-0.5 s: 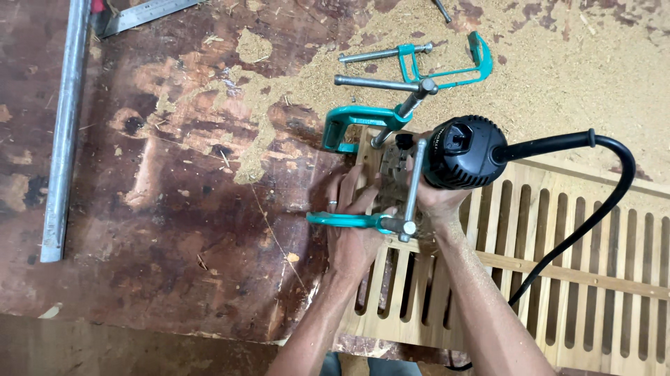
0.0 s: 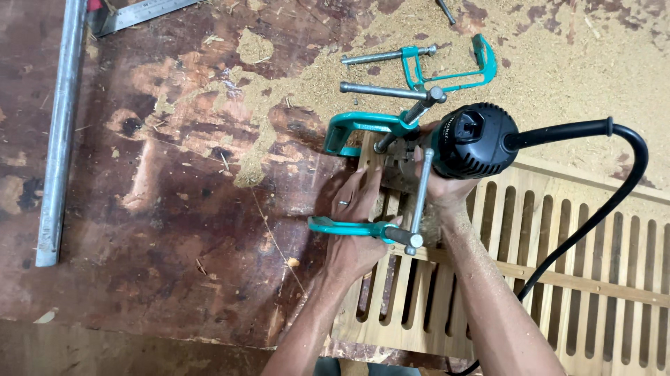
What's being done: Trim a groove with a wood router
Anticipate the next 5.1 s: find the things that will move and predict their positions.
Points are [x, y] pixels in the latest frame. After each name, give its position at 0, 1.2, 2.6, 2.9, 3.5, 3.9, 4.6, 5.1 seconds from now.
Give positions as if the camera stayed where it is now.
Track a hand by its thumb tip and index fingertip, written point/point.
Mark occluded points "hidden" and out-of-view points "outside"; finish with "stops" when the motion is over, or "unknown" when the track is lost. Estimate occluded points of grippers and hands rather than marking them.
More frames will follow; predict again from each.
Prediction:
black corded wood router: [465, 144] [469, 162] [468, 166] [468, 178] [464, 201] [464, 209] [459, 210] [462, 193]
left hand: [400, 219]/[376, 172] [394, 265]/[382, 187] [397, 270]/[392, 246] [390, 274]/[372, 218] [398, 263]/[372, 204] [397, 262]/[372, 206] [396, 263]/[368, 193] [399, 262]/[368, 192]
right hand: [410, 146]/[428, 133] [408, 166]/[453, 146] [410, 177]/[430, 161] [404, 187]/[430, 169] [406, 203]/[428, 182] [406, 208]/[428, 190] [399, 205]/[425, 186] [400, 196]/[431, 172]

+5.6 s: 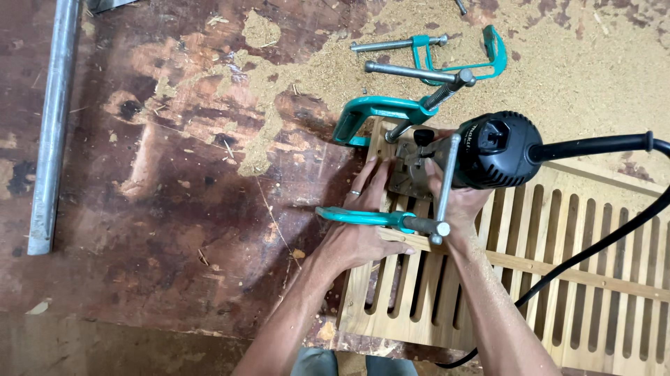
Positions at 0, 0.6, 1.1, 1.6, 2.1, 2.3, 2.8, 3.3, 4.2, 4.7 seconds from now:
black corded wood router: [484, 153] [488, 134] [489, 133] [487, 147] [483, 177] [481, 189] [474, 201] [473, 190] [485, 133] [475, 164]
left hand: [407, 252]/[389, 159] [409, 250]/[389, 159] [411, 250]/[388, 154] [407, 252]/[385, 175] [413, 253]/[384, 171] [415, 252]/[385, 169] [412, 251]/[384, 169] [411, 252]/[373, 167] [411, 252]/[382, 177] [409, 265]/[366, 247]
right hand: [416, 162]/[458, 133] [428, 142]/[472, 116] [429, 140]/[459, 118] [427, 160]/[464, 139] [413, 181]/[454, 158] [412, 193]/[452, 170] [429, 205]/[450, 192] [409, 192]/[438, 169] [417, 147]/[449, 123] [417, 186]/[462, 147]

